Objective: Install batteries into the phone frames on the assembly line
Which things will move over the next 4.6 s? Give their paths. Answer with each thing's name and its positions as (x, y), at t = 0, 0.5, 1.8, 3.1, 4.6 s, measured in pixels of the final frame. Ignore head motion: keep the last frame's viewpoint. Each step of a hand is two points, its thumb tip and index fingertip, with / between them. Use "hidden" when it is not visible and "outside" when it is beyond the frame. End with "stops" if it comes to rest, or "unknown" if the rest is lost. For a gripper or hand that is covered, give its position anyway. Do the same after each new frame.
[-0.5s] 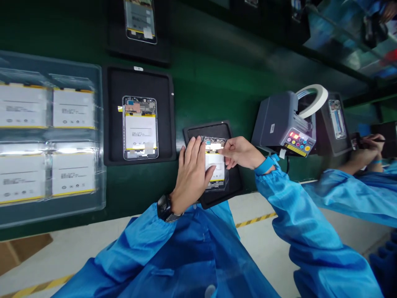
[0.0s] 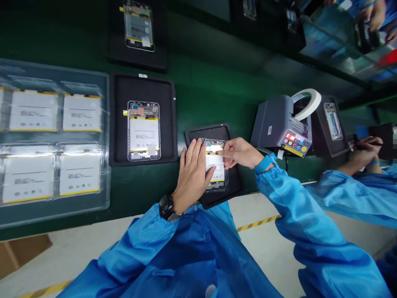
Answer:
small piece of white tape: (280, 154) (280, 154) (280, 154) (281, 155) (219, 183)
left hand: (217, 167)/(208, 144) (216, 167)/(208, 144) (211, 151)/(207, 136) (210, 140)/(208, 134) (211, 168)/(211, 141)
right hand: (210, 154)/(224, 156) (209, 153)/(224, 156) (212, 154)/(224, 156) (279, 152)/(281, 160) (221, 181)/(221, 185)

